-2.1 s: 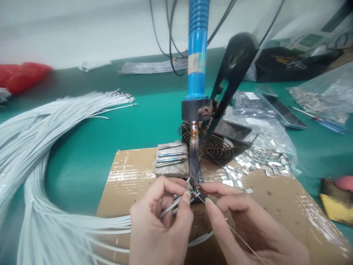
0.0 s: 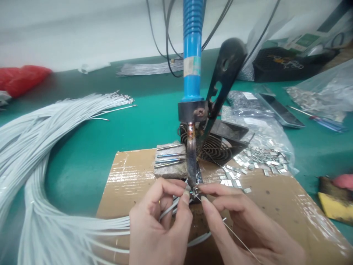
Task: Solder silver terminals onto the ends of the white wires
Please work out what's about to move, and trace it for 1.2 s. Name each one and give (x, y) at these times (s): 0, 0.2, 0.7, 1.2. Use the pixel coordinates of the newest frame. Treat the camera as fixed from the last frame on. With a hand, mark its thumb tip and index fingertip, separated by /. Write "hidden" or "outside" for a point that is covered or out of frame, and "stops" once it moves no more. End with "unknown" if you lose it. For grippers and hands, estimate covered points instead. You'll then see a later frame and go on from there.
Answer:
left hand: (184, 195)/(186, 201) (185, 195)/(186, 200) (190, 197)/(189, 201) (191, 198)/(188, 200)

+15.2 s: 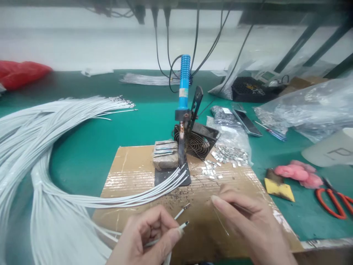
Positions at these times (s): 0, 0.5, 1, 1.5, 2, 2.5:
thin silver solder wire: (221, 220) (238, 252) (249, 232) (246, 235) (242, 239) (238, 242)
single white wire: hidden (172, 239) (169, 222) (167, 223) (171, 227) (175, 232)
right hand: (214, 195)/(219, 218) (196, 206)/(211, 234) (246, 193)/(227, 220) unknown

